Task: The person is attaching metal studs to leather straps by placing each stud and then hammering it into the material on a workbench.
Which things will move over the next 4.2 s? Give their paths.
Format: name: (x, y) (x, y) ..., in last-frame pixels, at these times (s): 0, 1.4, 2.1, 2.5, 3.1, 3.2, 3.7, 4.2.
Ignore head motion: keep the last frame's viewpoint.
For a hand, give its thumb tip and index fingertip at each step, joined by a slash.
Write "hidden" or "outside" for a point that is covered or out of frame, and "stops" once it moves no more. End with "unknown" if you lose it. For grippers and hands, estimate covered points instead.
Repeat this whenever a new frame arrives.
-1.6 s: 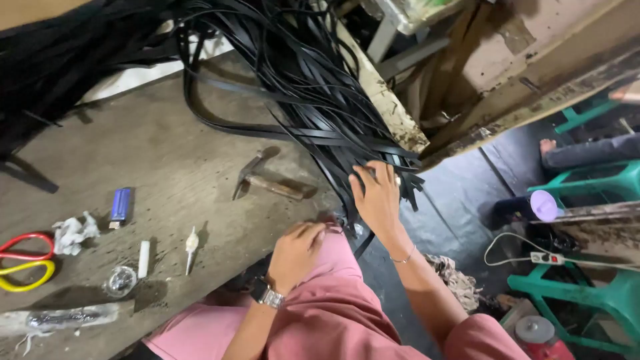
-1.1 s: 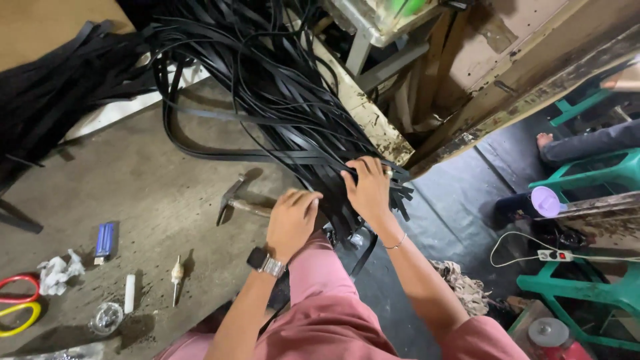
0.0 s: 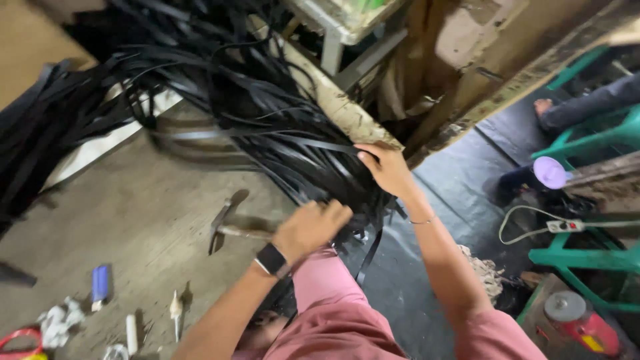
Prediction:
black leather strap: hidden hidden (224, 194) (223, 196) (211, 220) (217, 241) (189, 259) (106, 277)
black leather strap: (190, 158) (206, 174) (194, 185) (192, 202) stops
left hand: (334, 222)/(349, 214) (295, 178)/(301, 182) (324, 243)/(313, 239) (316, 273)/(303, 238) (272, 297)/(268, 282) (243, 309)/(244, 294) (223, 346)/(239, 349) (211, 336)/(228, 329)
right hand: (360, 152)/(353, 144) (330, 231)/(320, 226) (354, 222)/(368, 200) (316, 248)/(322, 240) (259, 269)/(259, 259) (231, 273)/(231, 267) (156, 190)/(163, 198) (123, 236)/(137, 204)

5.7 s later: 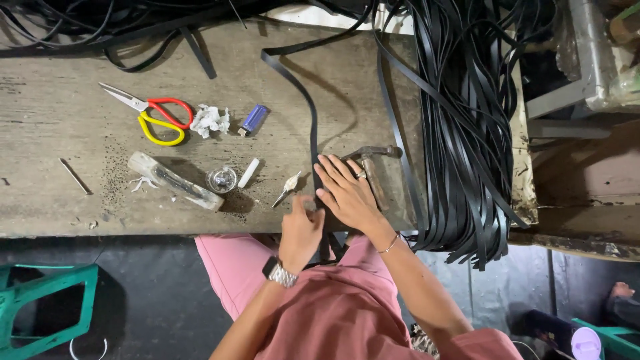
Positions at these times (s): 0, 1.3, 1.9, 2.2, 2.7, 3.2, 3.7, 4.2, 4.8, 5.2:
white-wrapped metal punch: (289, 186) (293, 174) (296, 172) (297, 171) (305, 175) (303, 175) (306, 175) (302, 176) stops
black leather strap: (305, 95) (275, 109) (278, 104) (278, 103) (271, 111) stops
left hand: (325, 211)/(314, 202) (293, 182)/(291, 178) (292, 174)/(288, 165) (298, 174)/(293, 162) (304, 181)/(306, 168) (303, 179)/(304, 166) (305, 180)/(307, 168) (297, 178)/(302, 169) (299, 180)/(296, 161) (297, 176)/(293, 164)
right hand: (316, 192)/(314, 165) (306, 204)/(310, 174) (304, 211)/(310, 171) (302, 211)/(310, 171) (329, 201)/(329, 185) (331, 209)/(329, 207) (308, 201)/(314, 173) stops

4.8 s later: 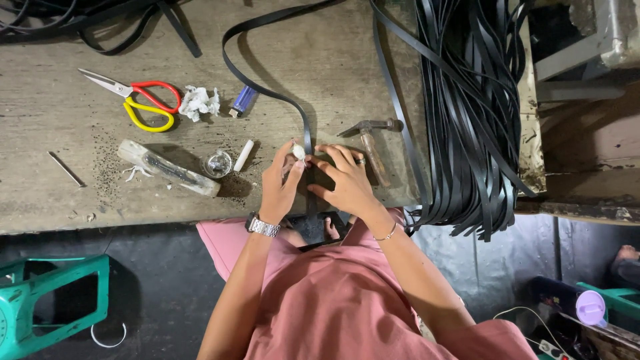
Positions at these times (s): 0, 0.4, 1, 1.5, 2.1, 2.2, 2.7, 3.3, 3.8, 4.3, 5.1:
wooden-handled hammer: (369, 145) (369, 145) (369, 145) (369, 145) (369, 145) (367, 143) (351, 162) (342, 164) (372, 134) (380, 142) (380, 142)
white-wrapped metal punch: (299, 153) (297, 155) (300, 156) (301, 157) (306, 162) (307, 163) (310, 165) (312, 167) (312, 166) (291, 155) (302, 157)
left hand: (296, 162)/(292, 143) (293, 159)/(289, 147) (294, 158)/(296, 146) (295, 158)/(297, 147) (304, 166)/(309, 154) (307, 167)/(310, 154) (305, 168)/(310, 152) (308, 170)/(314, 157) (312, 172)/(313, 155) (288, 159)/(279, 142) (300, 162)/(292, 148)
right hand: (307, 187)/(309, 159) (306, 187)/(309, 156) (306, 187)/(311, 158) (308, 188)/(311, 158) (359, 154)/(354, 144) (356, 158)/(376, 139) (347, 179)/(352, 176) (343, 181)/(353, 164) (360, 156)/(360, 139) (310, 185)/(310, 157) (312, 193)/(316, 164)

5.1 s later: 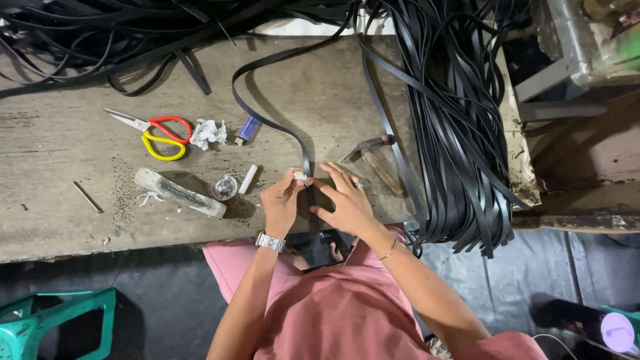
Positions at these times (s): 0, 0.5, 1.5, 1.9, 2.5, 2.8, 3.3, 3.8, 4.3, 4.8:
wooden-handled hammer: (373, 161) (369, 158) (338, 172) (366, 152) (373, 159) stops
left hand: (300, 182)/(291, 169) (308, 186)/(306, 171) (308, 188)/(309, 176) (306, 188)/(306, 173) (290, 181)/(280, 169) (288, 181)/(277, 169) (292, 186)/(283, 174) (293, 186)/(284, 172) (293, 185)/(284, 173) (303, 184)/(297, 170)
right hand: (311, 210)/(314, 183) (363, 180)/(377, 160) (342, 194)/(349, 189) (358, 176)/(355, 160) (309, 204)/(310, 179) stops

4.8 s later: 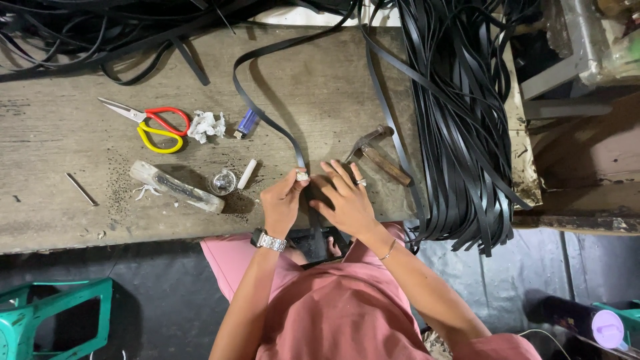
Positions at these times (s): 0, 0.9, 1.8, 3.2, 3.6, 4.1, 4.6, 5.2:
wooden-handled hammer: (376, 156) (329, 174) (363, 154) (363, 154) (364, 149) (336, 168) (356, 150) (368, 147)
white-wrapped metal punch: (302, 177) (307, 179) (306, 178) (299, 173) (306, 177) (306, 176) (304, 175) (278, 164)
left hand: (303, 180)/(297, 166) (305, 185)/(304, 170) (306, 184)/(303, 168) (300, 176)/(293, 163) (303, 180)/(302, 164) (304, 182)/(304, 168) (305, 178)/(305, 165) (277, 164)/(270, 150)
right hand: (307, 201)/(311, 176) (330, 190)/(340, 177) (319, 179)/(315, 162) (300, 203)/(307, 174) (364, 163)/(377, 155) (337, 188)/(348, 180) (358, 170)/(367, 154) (302, 192)/(302, 167)

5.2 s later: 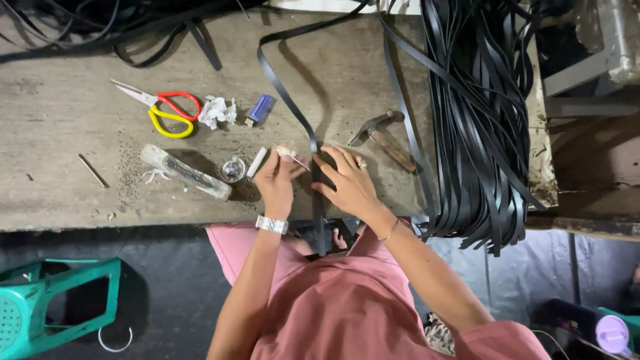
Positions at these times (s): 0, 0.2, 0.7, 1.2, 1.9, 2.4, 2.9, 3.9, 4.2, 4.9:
wooden-handled hammer: (383, 142) (383, 142) (383, 142) (383, 142) (380, 138) (352, 161) (341, 165) (381, 142) stops
white-wrapped metal punch: (290, 155) (296, 158) (303, 159) (307, 160) (315, 163) (317, 164) (318, 165) (303, 157) (297, 156) (302, 159)
left hand: (289, 155)/(283, 140) (295, 160)/(284, 146) (303, 164)/(293, 151) (307, 165)/(299, 152) (315, 168)/(312, 154) (314, 171)/(315, 153) (316, 171)/(319, 157) (303, 162)/(296, 145) (295, 161)/(285, 147) (305, 162)/(296, 147)
right hand: (313, 185)/(315, 159) (312, 188)/(323, 170) (312, 193)/(319, 162) (312, 192)/(320, 164) (375, 157)/(392, 141) (348, 180)/(360, 177) (339, 189)/(355, 179) (317, 176)/(316, 158) (318, 176)/(312, 156) (321, 180)/(316, 167)

